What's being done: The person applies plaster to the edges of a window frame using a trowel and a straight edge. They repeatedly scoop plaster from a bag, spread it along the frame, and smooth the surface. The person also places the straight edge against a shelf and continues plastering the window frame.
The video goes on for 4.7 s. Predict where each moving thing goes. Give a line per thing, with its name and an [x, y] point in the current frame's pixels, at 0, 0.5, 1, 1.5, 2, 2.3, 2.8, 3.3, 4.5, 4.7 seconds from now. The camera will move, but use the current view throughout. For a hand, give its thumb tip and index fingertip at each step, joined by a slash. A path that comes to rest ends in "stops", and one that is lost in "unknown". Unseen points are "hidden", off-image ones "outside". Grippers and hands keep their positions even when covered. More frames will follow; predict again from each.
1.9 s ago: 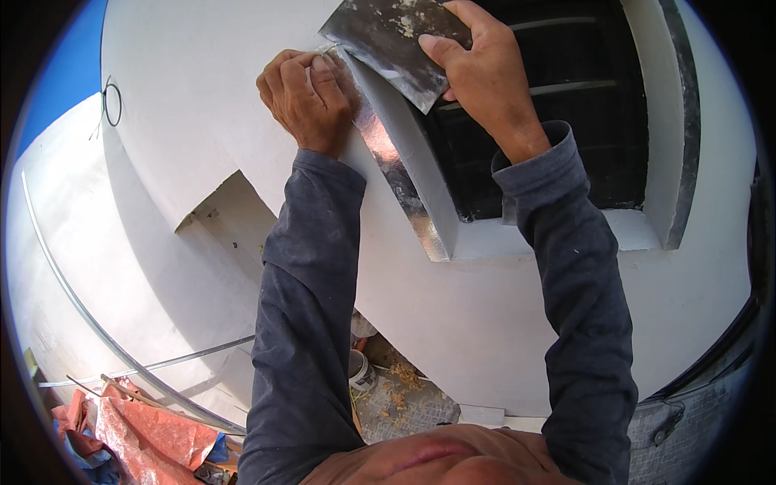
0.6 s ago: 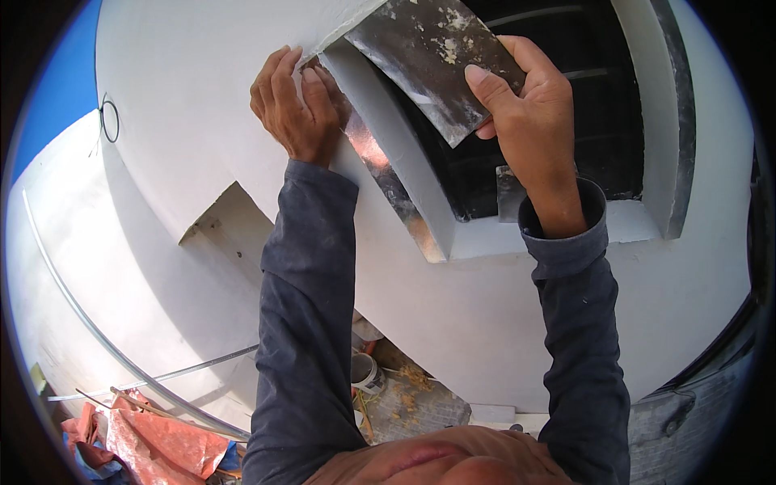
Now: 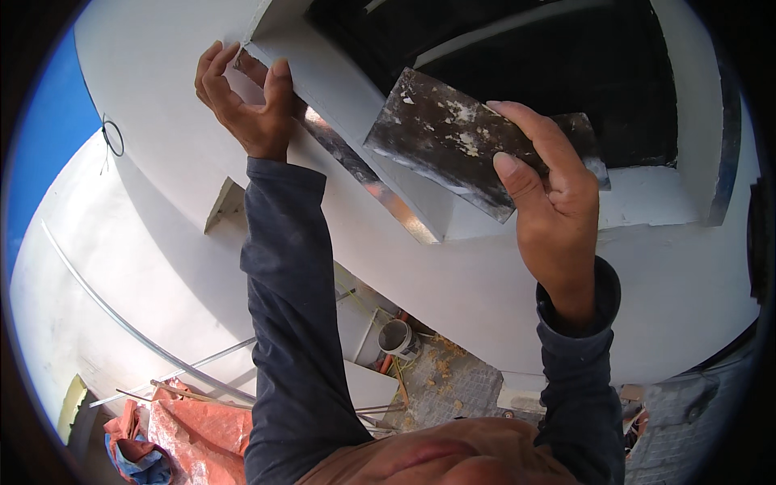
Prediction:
plaster-speckled metal scraper blade: [451, 142] [447, 125] [409, 94] [407, 89] [405, 89] [408, 94] [416, 104] [432, 117] [463, 163] [470, 174]
left hand: [289, 59]/[235, 45] [275, 65]/[218, 44] [274, 65]/[221, 45] [274, 69]/[227, 48] [274, 69]/[226, 49] [274, 68]/[227, 48] [276, 66]/[227, 47] [278, 64]/[228, 46] [274, 63]/[221, 47] [275, 62]/[221, 48]
right hand: [500, 154]/[497, 109] [489, 135]/[485, 93] [449, 96]/[449, 54] [444, 88]/[444, 47] [445, 87]/[440, 47] [450, 92]/[444, 51] [459, 104]/[451, 58] [472, 119]/[463, 74] [503, 169]/[489, 128] [507, 176]/[493, 137]

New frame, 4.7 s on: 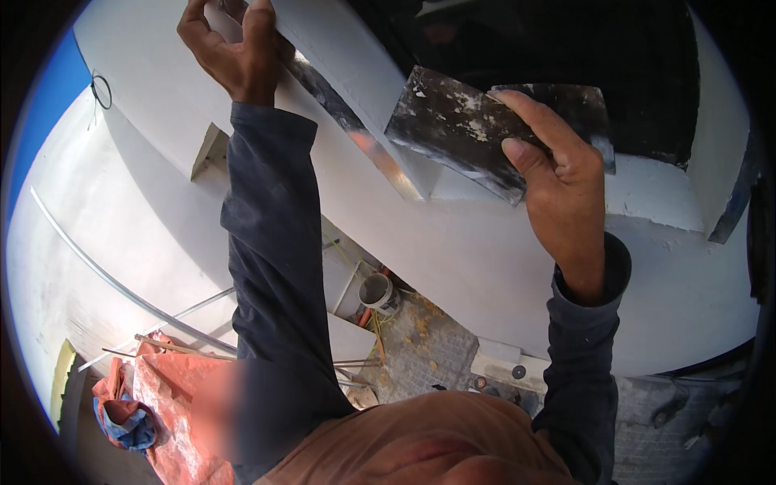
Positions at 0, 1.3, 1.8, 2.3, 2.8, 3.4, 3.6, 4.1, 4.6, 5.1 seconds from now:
plaster-speckled metal scraper blade: [464, 131] [484, 163] [485, 171] [479, 204] [525, 277] [526, 283] [539, 277] [518, 266] [608, 243] [602, 223]
left hand: [262, 3]/outside outside outside outside outside [468, 165]/[454, 115] [543, 224]/[545, 176] [554, 201]/[563, 179] [553, 202]/[565, 189] [557, 221]/[584, 196]
right hand: [505, 139]/[495, 95] [525, 166]/[509, 125] [525, 172]/[504, 135] [515, 187]/[491, 156] [524, 294]/[534, 276] [536, 285]/[531, 277] [537, 279]/[530, 276] [532, 275]/[532, 268] [599, 266]/[597, 251] [587, 252]/[583, 248]

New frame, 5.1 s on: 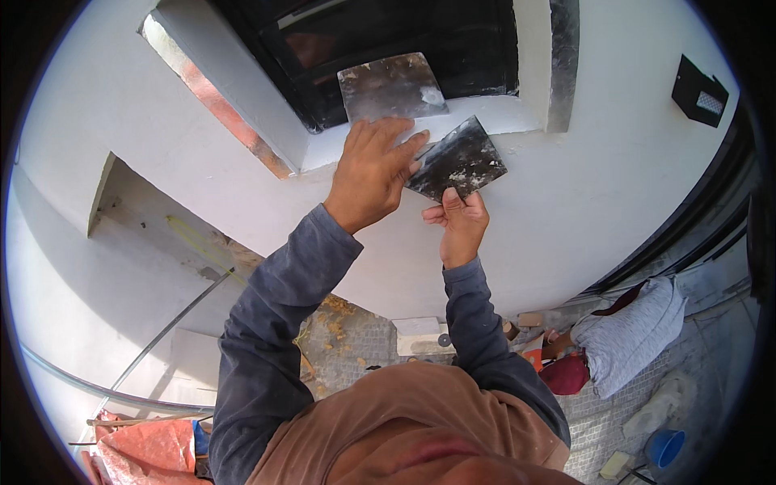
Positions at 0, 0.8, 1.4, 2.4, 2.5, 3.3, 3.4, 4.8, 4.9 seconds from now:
plaster-speckled metal scraper blade: [457, 161] [452, 164] [440, 169] [444, 171] [439, 175] [509, 193] [508, 196] [443, 146] [443, 145]
left hand: [410, 163]/[426, 136] [413, 166]/[424, 138] [418, 170]/[422, 136] [408, 184]/[406, 140] [405, 184]/[405, 143] [483, 171]/[496, 126] [484, 171]/[497, 126] [421, 118]/[416, 117] [424, 115]/[419, 114]
right hand: [450, 187]/[447, 188] [444, 189]/[440, 185] [432, 193]/[429, 191] [437, 196]/[434, 196] [432, 198]/[429, 197] [506, 211]/[503, 201] [504, 215]/[501, 205] [465, 181]/[456, 194] [466, 181]/[459, 195]

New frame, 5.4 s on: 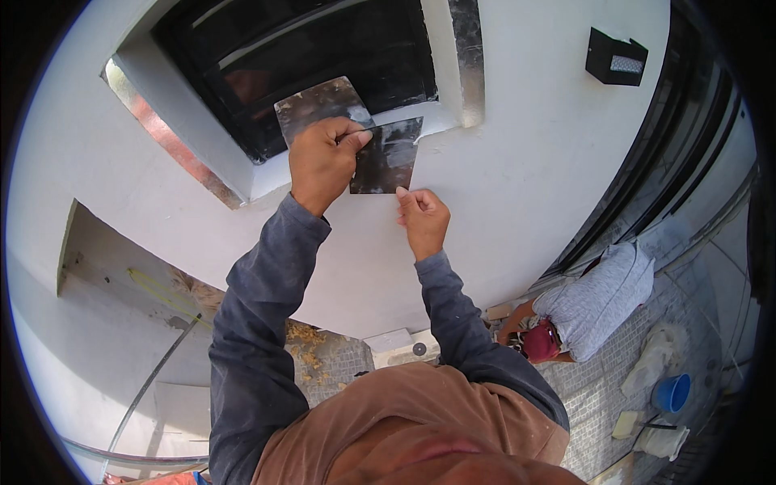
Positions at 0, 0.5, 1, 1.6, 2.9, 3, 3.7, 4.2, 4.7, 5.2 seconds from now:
plaster-speckled metal scraper blade: [384, 158] [385, 156] [393, 151] [405, 151] [417, 169] [415, 184] [381, 257] [422, 155] [422, 173] [441, 165]
left hand: [364, 134]/[359, 133] [363, 133]/[360, 133] [373, 128]/[368, 127] [390, 125]/[386, 126] [407, 152]/[399, 149] [399, 177]/[390, 174] [404, 296]/[404, 297] [399, 208]/[388, 175] [366, 175]/[348, 125] [357, 187]/[345, 158]
right hand: [399, 189]/[404, 203] [407, 187]/[412, 201] [413, 184]/[421, 199] [420, 183]/[428, 198] [433, 198]/[439, 212] [435, 207]/[440, 222] [397, 261]/[393, 254] [433, 169]/[435, 177] [449, 189]/[438, 185] [470, 164]/[456, 151]

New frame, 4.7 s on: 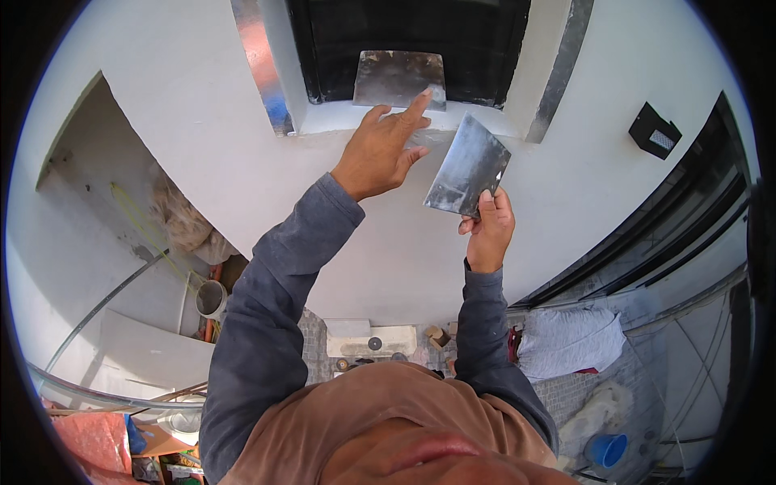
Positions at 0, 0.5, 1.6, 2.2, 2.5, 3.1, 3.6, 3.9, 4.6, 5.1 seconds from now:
plaster-speckled metal scraper blade: [468, 167] [490, 166] [497, 183] [449, 233] [483, 214] [483, 171] [486, 173] [478, 173] [466, 169] [450, 177]
left hand: [421, 150]/[428, 98] [407, 159]/[411, 127] [382, 187]/[389, 165] [426, 238]/[420, 227] [441, 218]/[439, 200] [416, 156]/[427, 127] [403, 151]/[417, 124] [395, 150]/[405, 121] [392, 157]/[402, 117] [374, 127]/[414, 103]
right hand: [489, 189]/[477, 183] [519, 173]/[507, 159] [523, 181]/[512, 169] [494, 252]/[465, 237] [497, 221]/[488, 221] [496, 153]/[485, 153] [493, 154]/[483, 155] [487, 154]/[479, 155] [486, 151]/[475, 145] [455, 187]/[460, 176]

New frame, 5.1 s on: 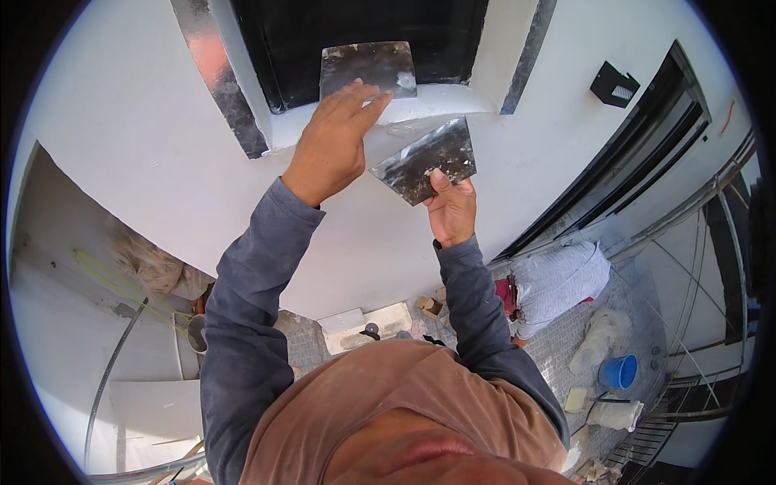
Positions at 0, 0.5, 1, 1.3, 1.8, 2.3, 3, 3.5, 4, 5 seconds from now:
plaster-speckled metal scraper blade: [429, 160] [401, 158] [404, 167] [413, 150] [421, 136] [400, 149] [412, 145] [406, 146] [396, 148] [329, 187]
left hand: [348, 127]/[388, 95] [343, 121]/[366, 97] [385, 106]/[383, 99] [375, 122]/[389, 111] [374, 143]/[394, 118] [375, 143]/[392, 118] [358, 141]/[364, 114] [358, 136]/[368, 105] [333, 157]/[347, 121] [258, 172]/[230, 155]
right hand: [438, 170]/[438, 157] [405, 166]/[409, 158] [409, 178]/[413, 168] [421, 159]/[425, 149] [428, 145]/[431, 139] [405, 155]/[409, 147] [422, 155]/[424, 147] [413, 155]/[416, 142] [405, 157]/[408, 149] [340, 194]/[340, 182]

